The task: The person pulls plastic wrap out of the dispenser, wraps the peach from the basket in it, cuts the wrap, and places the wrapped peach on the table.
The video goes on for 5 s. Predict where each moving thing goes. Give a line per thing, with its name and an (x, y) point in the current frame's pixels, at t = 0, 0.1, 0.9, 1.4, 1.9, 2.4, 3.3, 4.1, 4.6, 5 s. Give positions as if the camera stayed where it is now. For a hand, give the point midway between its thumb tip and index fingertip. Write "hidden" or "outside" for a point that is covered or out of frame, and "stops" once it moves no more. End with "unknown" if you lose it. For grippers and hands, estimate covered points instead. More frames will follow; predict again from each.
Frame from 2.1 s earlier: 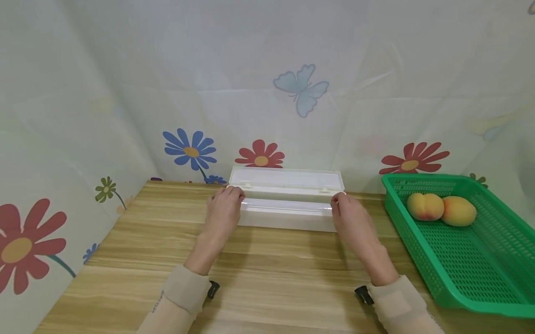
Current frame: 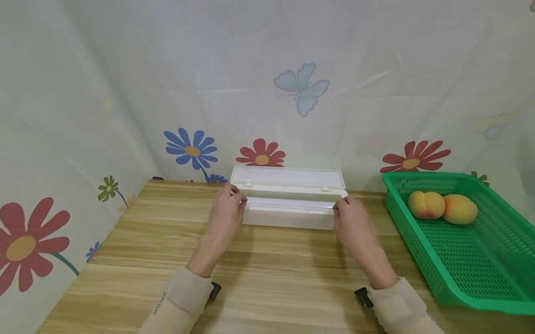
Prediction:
left hand: (250, 201) (250, 201) (250, 199) (250, 195) (250, 193) (249, 189) stops
right hand: (338, 210) (338, 210) (341, 205) (343, 201) (345, 197) (345, 193) (347, 191) (349, 190) stops

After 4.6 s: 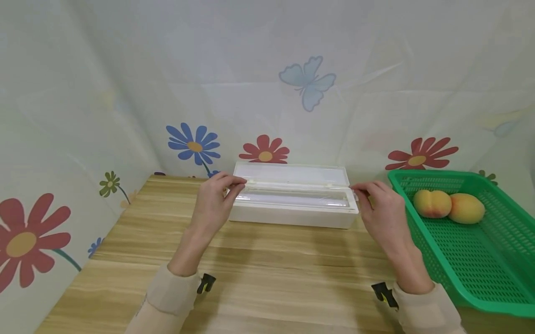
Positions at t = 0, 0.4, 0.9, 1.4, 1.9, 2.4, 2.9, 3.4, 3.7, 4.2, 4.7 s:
clear plastic wrap: (296, 192) (296, 191) (296, 192) (296, 192) (297, 192) (298, 193) (298, 197) (300, 200) (299, 202) stops
left hand: (250, 184) (250, 184) (250, 184) (249, 184) (249, 184) (248, 187) (247, 192) (247, 196) (245, 198) (244, 202) (243, 205)
right hand: (356, 189) (357, 189) (358, 189) (359, 190) (361, 190) (365, 194) (368, 200) (370, 204) (370, 205) (371, 208) (372, 212)

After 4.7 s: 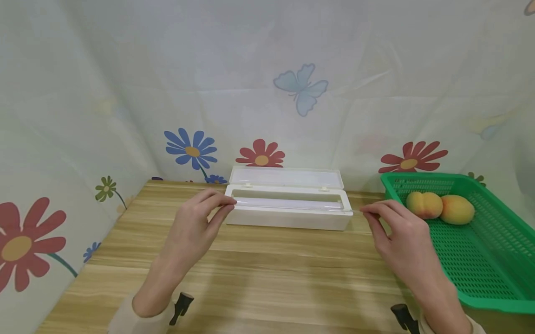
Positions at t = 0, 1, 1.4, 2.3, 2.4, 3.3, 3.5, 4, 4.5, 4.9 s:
clear plastic wrap: (293, 207) (295, 209) (294, 212) (294, 220) (294, 222) (293, 234) (293, 237) (292, 242) (290, 247) (289, 249)
left hand: (239, 207) (237, 210) (237, 215) (238, 229) (238, 232) (238, 252) (238, 255) (238, 265) (237, 273) (236, 280)
right hand: (364, 213) (370, 217) (368, 219) (369, 238) (368, 242) (361, 260) (361, 264) (359, 274) (355, 287) (354, 289)

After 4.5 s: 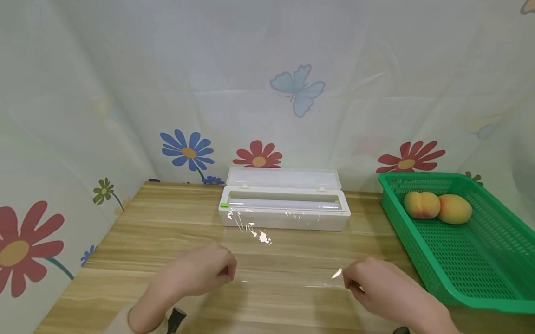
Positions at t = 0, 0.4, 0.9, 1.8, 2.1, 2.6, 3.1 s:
left hand: (234, 275) (234, 282) (239, 288) (237, 290) (236, 276) (229, 214) (235, 202)
right hand: (353, 288) (352, 290) (350, 290) (345, 300) (342, 298) (345, 285) (354, 268)

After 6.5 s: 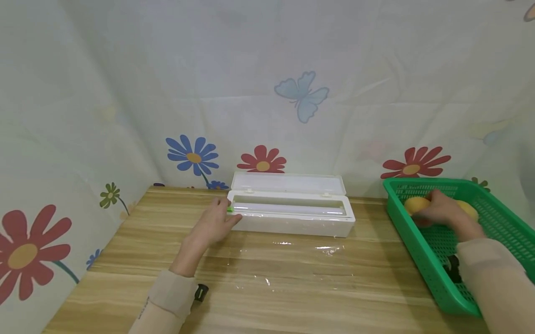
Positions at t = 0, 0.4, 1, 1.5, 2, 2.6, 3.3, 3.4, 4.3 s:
yellow-red peach: (420, 208) (423, 206) (427, 185) (406, 170) (372, 182) (335, 211) (301, 243) (298, 246) (291, 254)
right hand: (420, 206) (421, 200) (425, 181) (403, 168) (367, 181) (335, 211) (301, 240) (297, 242) (291, 249)

